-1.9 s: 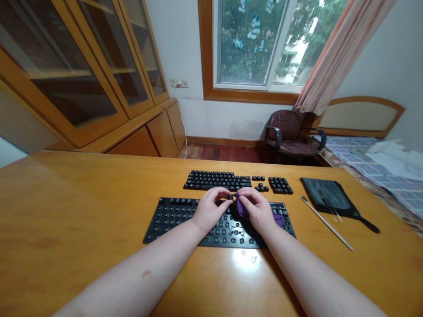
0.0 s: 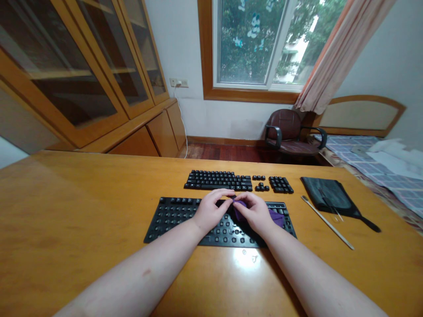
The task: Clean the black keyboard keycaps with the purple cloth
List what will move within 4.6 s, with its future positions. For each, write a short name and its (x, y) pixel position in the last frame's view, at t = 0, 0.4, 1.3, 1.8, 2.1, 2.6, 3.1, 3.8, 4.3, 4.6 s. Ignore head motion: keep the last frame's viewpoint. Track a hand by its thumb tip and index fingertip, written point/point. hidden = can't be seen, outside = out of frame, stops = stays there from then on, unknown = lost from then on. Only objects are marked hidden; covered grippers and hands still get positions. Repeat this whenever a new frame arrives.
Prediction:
black keycap: hidden (232, 195) (226, 190) (222, 193) (217, 198) hidden hidden hidden hidden hidden
left hand: (230, 199)/(234, 195) (231, 199)/(232, 190) (226, 194)/(232, 184) (220, 195)/(227, 190) (220, 201)/(224, 198) (222, 210)/(224, 206) (222, 210)/(223, 206) (225, 211)/(225, 207) (222, 216)/(226, 212) (220, 218)/(226, 214)
right hand: (235, 203)/(234, 201) (239, 198)/(239, 196) stops

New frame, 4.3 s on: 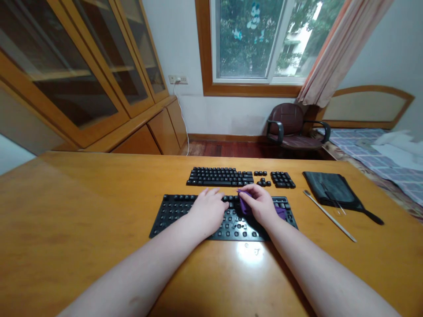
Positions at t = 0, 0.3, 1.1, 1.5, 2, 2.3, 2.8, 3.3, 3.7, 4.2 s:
black keycap: (234, 169) (234, 169) (234, 169) hidden hidden hidden (235, 170) (233, 200) stops
left hand: (224, 211)/(229, 208) (222, 213)/(228, 209) (231, 164)/(231, 162) (236, 169)/(235, 167) (238, 165)/(236, 165) (239, 167)/(237, 166) (234, 172)/(236, 168) (229, 200)/(234, 196) (231, 203)/(236, 199) (231, 203)/(232, 200)
right hand: (240, 193)/(241, 191) (240, 193)/(241, 192) (241, 193)/(241, 191) (241, 192)/(242, 191) (241, 192)/(241, 191) (241, 192)/(241, 191) (241, 192)/(241, 190) (243, 192)/(240, 184) (239, 194)/(241, 192) (236, 202)/(230, 195)

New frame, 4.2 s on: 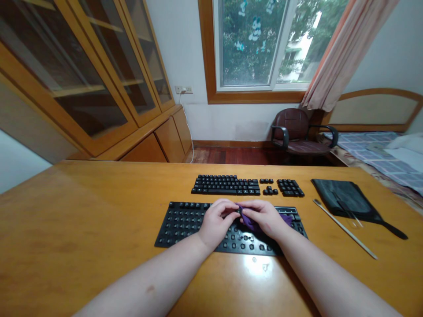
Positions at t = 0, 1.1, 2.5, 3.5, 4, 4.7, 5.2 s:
left hand: (237, 213)/(238, 210) (237, 212)/(236, 207) (241, 215)/(238, 208) (237, 212)/(235, 200) stops

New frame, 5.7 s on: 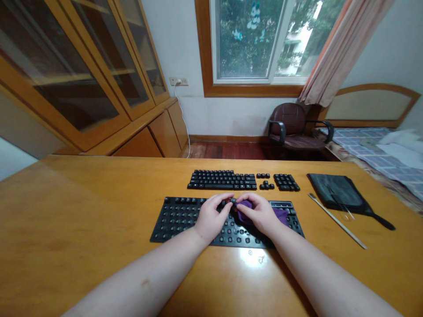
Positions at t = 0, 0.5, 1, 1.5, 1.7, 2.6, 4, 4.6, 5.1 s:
black keycap: (233, 201) (226, 193) (220, 203) (220, 204) hidden hidden hidden hidden (219, 202)
left hand: (230, 203)/(234, 196) (224, 198)/(229, 190) (218, 209)/(225, 204) (220, 211)/(224, 206) (220, 211)/(224, 206) (219, 207)/(221, 204) (222, 210)/(225, 208) (223, 210)/(231, 206) (234, 229)/(235, 206)
right hand: (238, 205)/(237, 202) (244, 197)/(245, 196) (242, 198)/(242, 197) stops

